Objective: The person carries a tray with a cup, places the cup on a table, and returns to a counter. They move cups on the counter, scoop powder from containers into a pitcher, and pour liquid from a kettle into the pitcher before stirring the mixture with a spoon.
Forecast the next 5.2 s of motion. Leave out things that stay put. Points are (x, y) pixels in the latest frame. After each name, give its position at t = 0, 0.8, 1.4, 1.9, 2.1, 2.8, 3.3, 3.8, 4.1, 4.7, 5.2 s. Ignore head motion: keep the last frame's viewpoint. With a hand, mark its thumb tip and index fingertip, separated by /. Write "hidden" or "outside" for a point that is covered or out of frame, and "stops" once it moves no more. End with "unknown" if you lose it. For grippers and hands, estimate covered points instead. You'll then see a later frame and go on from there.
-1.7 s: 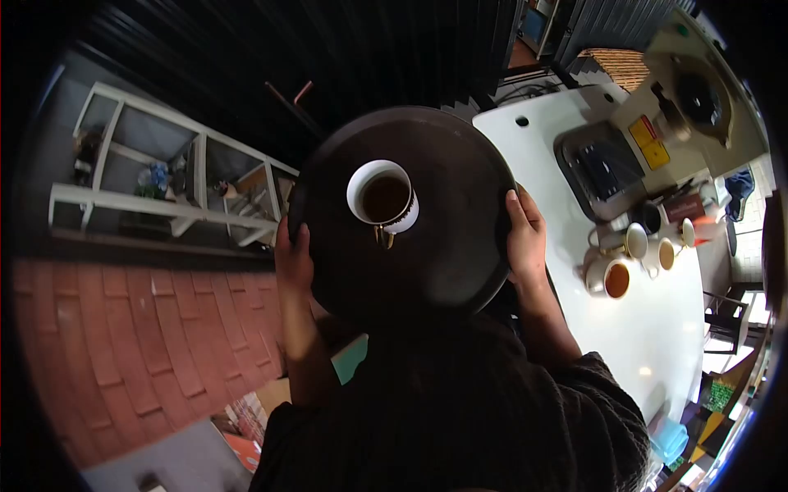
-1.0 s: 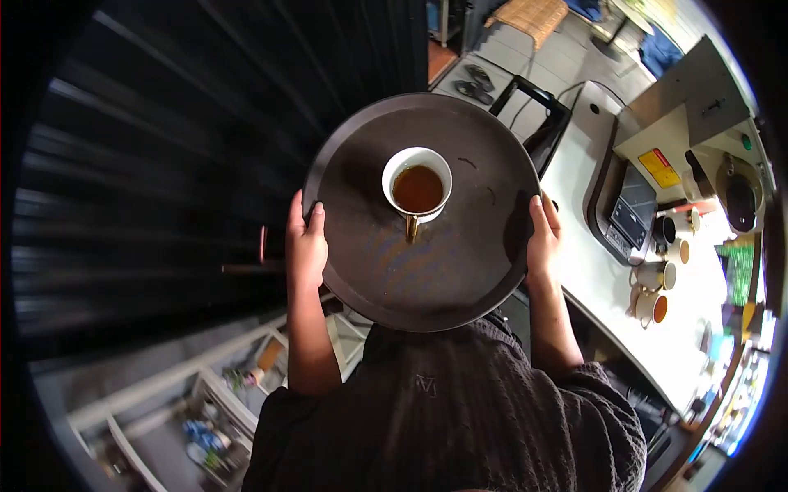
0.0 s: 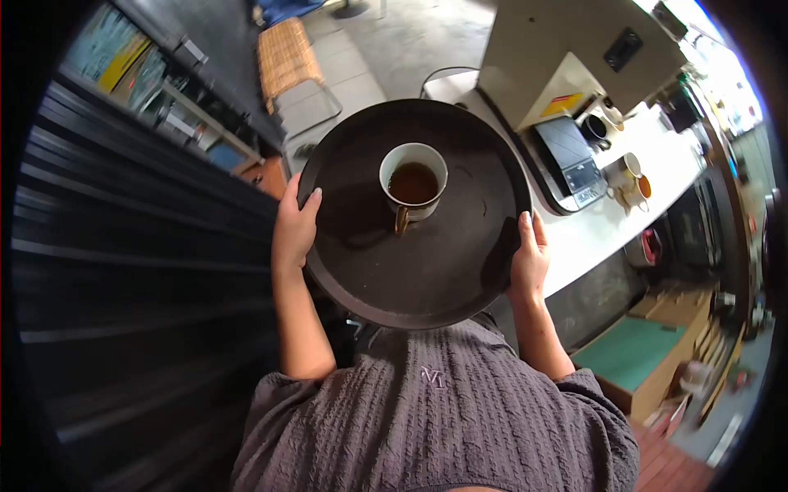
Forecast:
round dark brown serving tray: (415, 214) (406, 110) (388, 57) (375, 18) (376, 9) outside outside outside outside outside outside
white cup with gold handle: (414, 182) (409, 85) (387, 38) (383, 5) outside outside outside outside outside outside outside
left hand: (318, 186)/(311, 168) (349, 71)/(355, 64) (336, 34)/(347, 38) (341, 2)/(351, 10) outside/(349, 6) outside outside outside outside outside outside
right hand: (527, 212)/(519, 200) (498, 145)/(500, 140) (462, 73)/(465, 72) (432, 25)/(438, 26) (429, 10)/(434, 13) outside outside outside outside outside outside

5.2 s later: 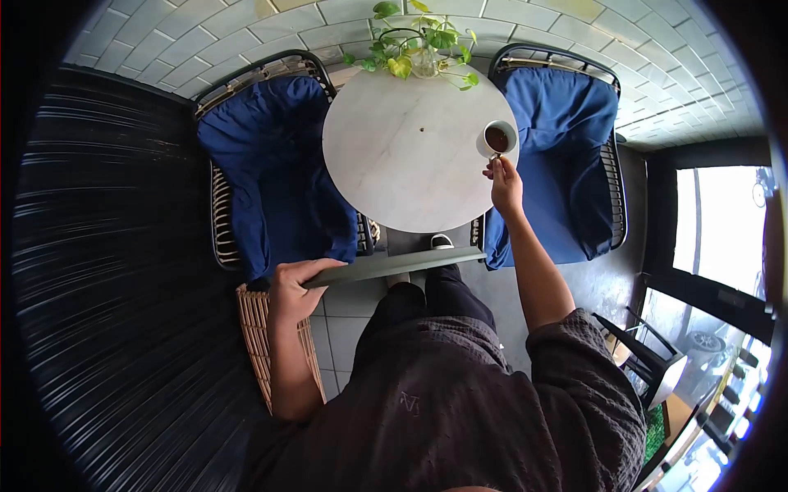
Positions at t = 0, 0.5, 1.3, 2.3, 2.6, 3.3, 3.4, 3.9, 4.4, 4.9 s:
round dark brown serving tray: (394, 266) (419, 253) (428, 246) (528, 408) outside outside outside outside outside outside
white cup with gold handle: (496, 140) (494, 124) (494, 122) (494, 122) (494, 122) hidden hidden hidden hidden hidden
left hand: (331, 273)/(339, 260) (361, 260)/(369, 244) (360, 254)/(362, 245) (516, 345)/(513, 329) (525, 473)/(519, 463) outside outside outside outside outside
right hand: (495, 158)/(490, 156) (492, 140)/(488, 140) (506, 175)/(504, 183) (505, 466)/(509, 453) outside outside outside outside outside outside

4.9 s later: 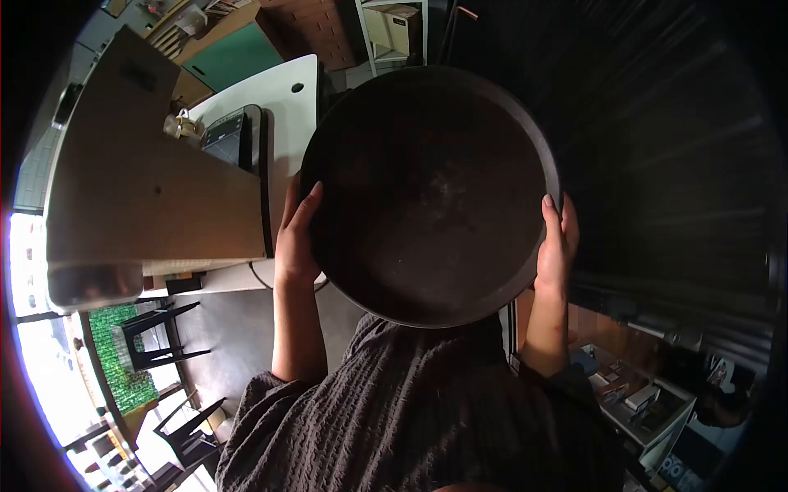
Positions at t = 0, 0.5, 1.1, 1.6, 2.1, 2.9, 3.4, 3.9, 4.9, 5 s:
round dark brown serving tray: (431, 197) (441, 67) (430, 21) outside outside (245, 15) (207, 28) (192, 31) (232, 25) (234, 24)
left hand: (315, 183)/(319, 159) (346, 80)/(341, 74) (354, 24)/(338, 32) (340, 2)/(330, 8) outside (210, 40)/(205, 51) (180, 49)/(177, 59) (160, 54)/(163, 55) (206, 28)/(210, 32) (208, 26)/(211, 31)
right hand: (551, 196)/(550, 180) (520, 39)/(512, 37) outside/(484, 3) outside outside outside (224, 0)/(225, 2) (216, 4)/(217, 6) (258, 13)/(263, 12) (259, 14)/(264, 13)

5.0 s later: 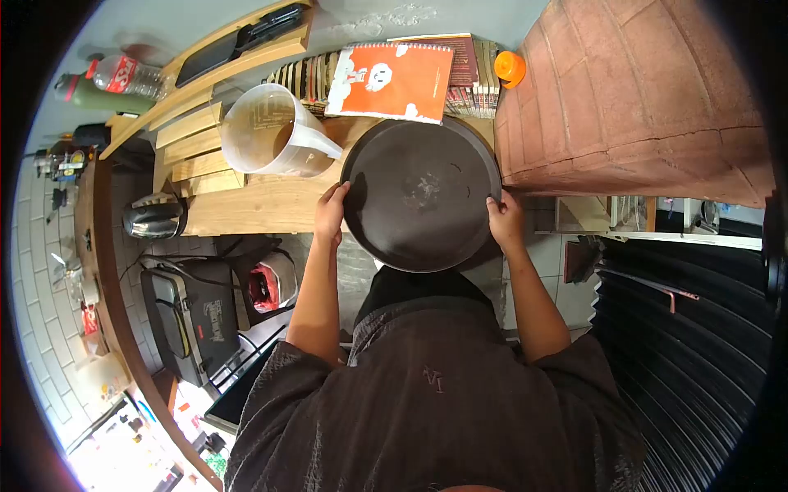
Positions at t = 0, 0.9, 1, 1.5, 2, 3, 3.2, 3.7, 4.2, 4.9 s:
left hand: (346, 180)/(349, 180) (337, 192)/(343, 186) (319, 199)/(327, 193) (243, 314)/(254, 311) (311, 472)/(312, 469) outside outside outside outside outside/(463, 486)
right hand: (489, 197)/(495, 188) (452, 195)/(455, 191) (434, 190)/(435, 189) (298, 240)/(291, 232) (282, 428)/(272, 430) outside outside outside outside outside

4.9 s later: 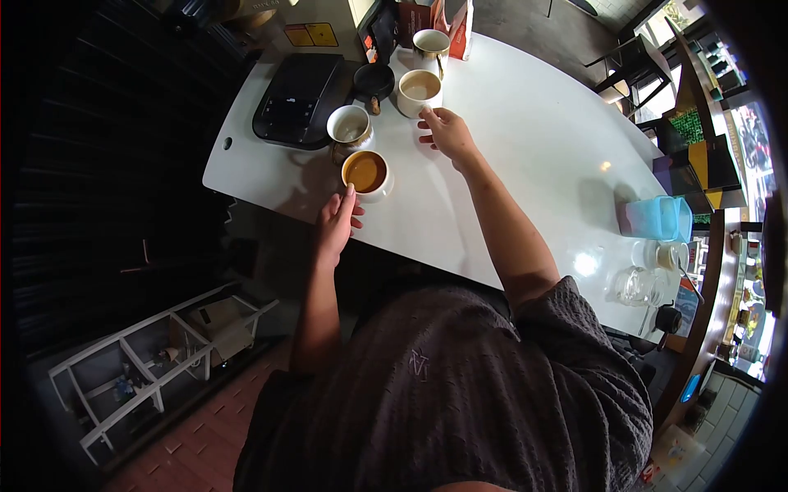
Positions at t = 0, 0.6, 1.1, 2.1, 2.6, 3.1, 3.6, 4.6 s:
white mug with orange interior: (367, 176) (365, 174) (392, 158) (401, 132) stops
white mug with cream interior: (420, 93) (457, 113) (485, 116) (474, 102) stops
long metal spoon with dark handle tip: (688, 278) (688, 278) (688, 278) (688, 278) (688, 278) (688, 278) (688, 280) (708, 254)
left hand: (352, 183)/(359, 204) (356, 182)/(364, 196) (388, 165)/(393, 176) (403, 160)/(379, 153) (522, 181)/(512, 182) (627, 268)/(618, 265) (630, 302)/(622, 293) (643, 294)/(637, 299)
right hand: (424, 106)/(422, 115) (472, 129)/(461, 136) (500, 131)/(487, 139) (496, 129)/(500, 129) (621, 219)/(619, 214) (688, 316)/(687, 312) (701, 293)/(697, 289) (724, 273)/(719, 264)

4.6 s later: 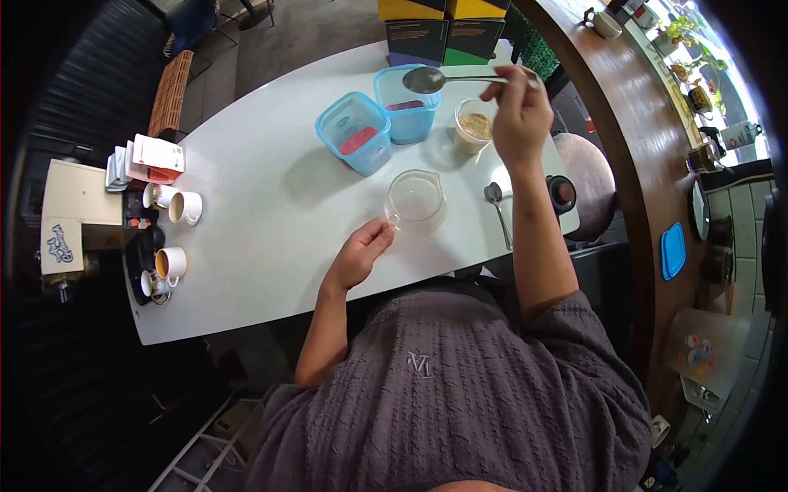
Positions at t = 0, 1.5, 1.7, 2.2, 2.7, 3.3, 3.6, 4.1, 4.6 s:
long metal spoon with dark handle tip: (472, 79) (451, 71) (469, 72) (477, 141) (464, 83) (422, 99) (435, 97) stops
clear glass pitcher: (416, 203) (368, 208) (387, 195) (405, 173) (401, 187) (388, 201) (399, 199) (453, 200) (472, 203)
left hand: (392, 230)/(392, 240) (338, 230)/(342, 247) (356, 215)/(359, 232) (380, 190)/(384, 205) (376, 211)/(382, 220) (367, 227)/(372, 238) (376, 223)/(381, 234) (432, 212)/(430, 225) (454, 210)/(449, 226)
right hand: (516, 69)/(498, 70) (491, 47)/(475, 58) (518, 51)/(499, 59) (523, 146)/(506, 148) (510, 75)/(492, 74) (439, 75)/(435, 84) (440, 85)/(448, 85) (599, 192)/(601, 194) (554, 217)/(540, 227)

